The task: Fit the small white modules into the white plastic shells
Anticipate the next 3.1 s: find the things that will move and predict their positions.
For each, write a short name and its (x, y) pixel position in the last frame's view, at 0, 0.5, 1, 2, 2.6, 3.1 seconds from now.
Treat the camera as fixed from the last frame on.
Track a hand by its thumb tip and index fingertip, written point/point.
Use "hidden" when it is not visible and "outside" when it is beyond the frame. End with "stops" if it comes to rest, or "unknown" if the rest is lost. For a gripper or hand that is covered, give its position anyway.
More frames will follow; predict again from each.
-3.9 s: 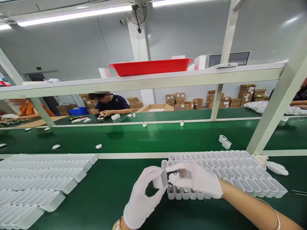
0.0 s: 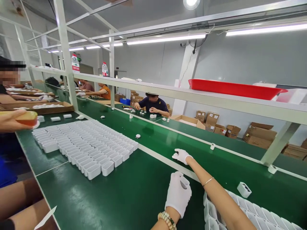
white plastic shell: (198, 192) (193, 184) (221, 212) (219, 213) (225, 223) outside
small white module: (192, 159) (197, 161) outside (243, 221) outside outside

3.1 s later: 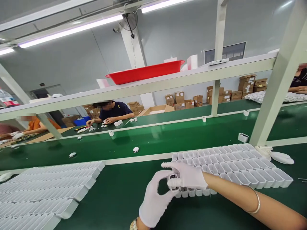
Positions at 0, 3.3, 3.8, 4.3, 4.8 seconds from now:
white plastic shell: (173, 182) (235, 132) stops
small white module: (174, 181) (237, 128) stops
pair of white plastic shells: hidden (173, 161) (163, 168) (153, 175) (158, 176)
small white module: (136, 149) (136, 149) (136, 149) (187, 140) (184, 140)
left hand: (173, 187)/(171, 174) (175, 155)/(175, 154) unknown

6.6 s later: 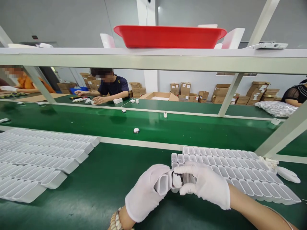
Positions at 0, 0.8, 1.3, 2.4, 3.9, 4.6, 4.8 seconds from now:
pair of white plastic shells: (166, 183) (174, 191) (172, 193) (167, 177) (165, 183) (166, 185) (167, 187)
small white module: (177, 181) (187, 193) (185, 197) (139, 198) hidden hidden hidden
small white module: (136, 130) (136, 130) (136, 130) (162, 134) (169, 187) (168, 189) (167, 191)
left hand: (166, 181)/(170, 172) (186, 207)/(178, 175) (188, 211)/(178, 176) (176, 185)/(172, 167) (176, 176)/(177, 181) (177, 179)/(174, 187) (177, 181)/(178, 188)
right hand: (179, 195)/(176, 184) (175, 191)/(166, 168) (170, 194)/(167, 167) (160, 130)/(161, 131) (174, 193)/(168, 185) (174, 198)/(171, 194) (173, 202)/(168, 199)

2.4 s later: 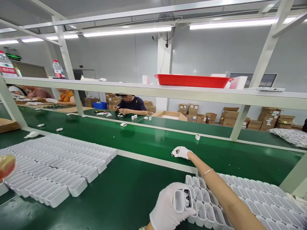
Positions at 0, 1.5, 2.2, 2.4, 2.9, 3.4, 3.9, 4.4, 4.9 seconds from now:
pair of white plastic shells: (183, 200) (184, 206) (185, 209) (185, 212) (186, 207) outside (187, 215) outside (188, 222)
small white module: (188, 199) hidden hidden hidden (190, 205) (191, 209) (193, 214) (196, 226) (193, 217)
small white module: (174, 153) (196, 205) (196, 206) (196, 208) (192, 206) (203, 228) (195, 215) outside (199, 224)
left hand: (194, 211)/(188, 190) (195, 199)/(196, 205) (196, 203)/(193, 213) (196, 205)/(197, 214) (200, 214)/(194, 196) outside/(203, 217) (196, 220)/(191, 199) outside/(194, 211) (199, 229)/(194, 205)
right hand: (172, 149)/(173, 150) (194, 219)/(187, 208) (194, 225)/(191, 220) (193, 229)/(189, 225) (195, 199)/(184, 190) outside/(176, 185) outside/(183, 181) outside/(173, 194) outside/(181, 182)

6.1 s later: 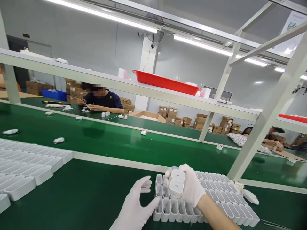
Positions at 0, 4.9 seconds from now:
pair of white plastic shells: (177, 183) (228, 165)
left hand: (154, 194)/(148, 179) (152, 201)/(153, 181)

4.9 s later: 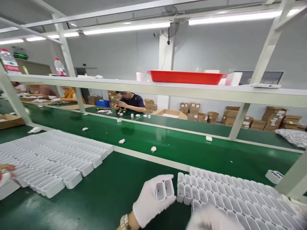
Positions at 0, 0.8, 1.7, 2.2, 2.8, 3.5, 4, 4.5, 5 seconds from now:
pair of white plastic shells: (165, 190) (166, 185) (168, 198) (169, 199) (169, 201) (170, 203) (169, 207) (168, 214) (169, 213)
small white module: (153, 149) (158, 149) (175, 193) (175, 194) (173, 195) (175, 198) (174, 201) (174, 207) (175, 207)
left hand: (173, 200)/(173, 180) (176, 199)/(172, 184) (177, 202)/(177, 187) (178, 200)/(177, 193) (180, 200)/(177, 206) (181, 209)/(180, 202) (178, 212)/(178, 197) (178, 221)/(180, 200) (175, 218)/(179, 198)

